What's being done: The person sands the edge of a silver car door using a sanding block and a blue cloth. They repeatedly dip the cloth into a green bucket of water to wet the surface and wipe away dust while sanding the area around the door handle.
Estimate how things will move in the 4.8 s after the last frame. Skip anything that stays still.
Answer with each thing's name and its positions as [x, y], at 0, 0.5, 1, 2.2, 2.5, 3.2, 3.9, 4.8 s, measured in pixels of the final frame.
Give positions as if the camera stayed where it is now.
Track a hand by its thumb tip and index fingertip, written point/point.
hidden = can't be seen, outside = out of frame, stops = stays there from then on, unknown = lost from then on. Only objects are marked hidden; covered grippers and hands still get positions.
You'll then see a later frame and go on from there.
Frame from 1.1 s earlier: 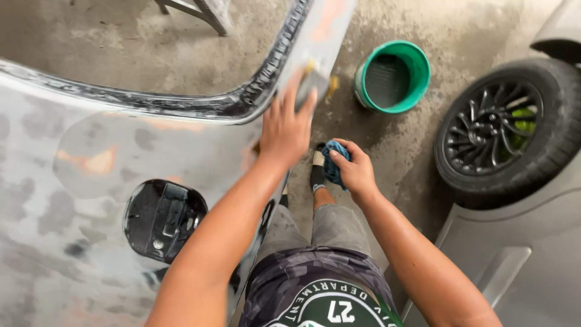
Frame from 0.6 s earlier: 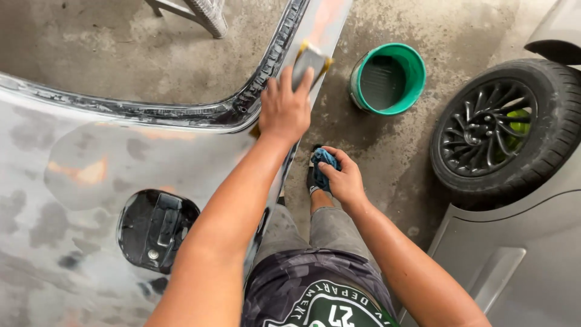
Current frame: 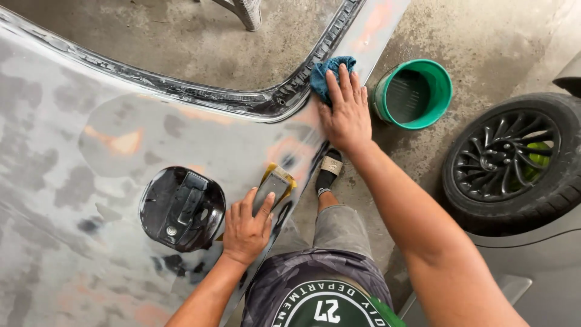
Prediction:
gray sanding block with yellow sandpaper: [270, 194] [232, 187] [316, 101] [272, 196] [270, 194] [268, 201] [269, 204] [260, 208]
blue cloth: [330, 77] [272, 194] [350, 114] [319, 131] [315, 159] [333, 189] [289, 168] [257, 156]
left hand: [268, 216]/[271, 192] [242, 207]/[234, 183] [314, 127]/[322, 101] [274, 221]/[277, 196] [272, 219]/[272, 195] [268, 224]/[270, 199] [267, 228]/[270, 204] [268, 231]/[269, 205]
right hand: [323, 103]/[333, 71] [295, 204]/[274, 195] [346, 136]/[347, 114] [330, 151]/[321, 132] [328, 177]/[316, 161] [337, 201]/[337, 189] [313, 177]/[310, 153] [262, 174]/[250, 165]

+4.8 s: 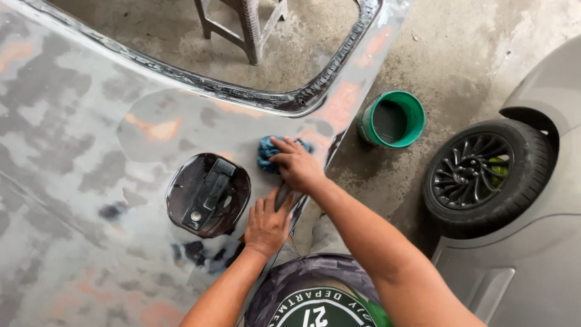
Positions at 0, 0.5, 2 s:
gray sanding block with yellow sandpaper: [282, 197] [292, 191] [308, 144]
blue cloth: [278, 153] [321, 128] [339, 97]
left hand: [288, 219]/[292, 193] [292, 213]/[294, 190] [310, 169]/[312, 146]
right hand: [282, 168]/[271, 161] [317, 147]/[319, 137] [339, 116]/[333, 101]

